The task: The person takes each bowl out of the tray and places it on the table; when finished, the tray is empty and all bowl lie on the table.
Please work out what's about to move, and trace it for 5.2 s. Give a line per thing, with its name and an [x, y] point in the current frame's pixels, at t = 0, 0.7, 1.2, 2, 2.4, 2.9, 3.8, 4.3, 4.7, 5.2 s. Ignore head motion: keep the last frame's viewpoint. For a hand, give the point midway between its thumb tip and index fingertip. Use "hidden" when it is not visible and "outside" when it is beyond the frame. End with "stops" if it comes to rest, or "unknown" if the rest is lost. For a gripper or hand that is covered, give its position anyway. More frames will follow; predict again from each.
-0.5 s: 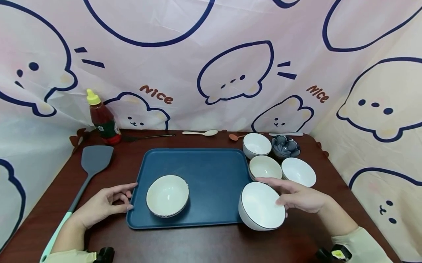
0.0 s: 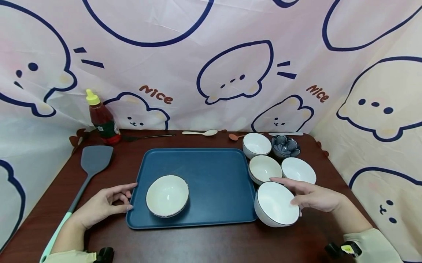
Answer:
white bowl with thin dark rim: [277, 205] [277, 200] [279, 202] [283, 205] stops
right hand: [277, 189] [279, 189] [281, 189] [282, 191] [288, 187] [278, 172] [220, 166] [187, 172] [173, 181] [174, 183]

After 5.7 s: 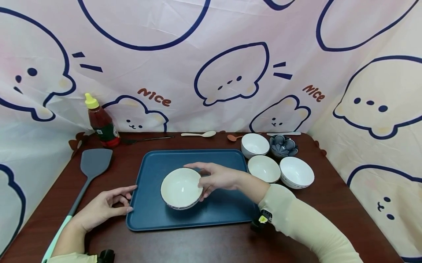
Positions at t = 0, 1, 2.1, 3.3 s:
cream bowl with speckled brown rim: [182, 188] [235, 176] [288, 181] [319, 200]
right hand: [186, 176] [240, 165] [293, 170] [322, 189]

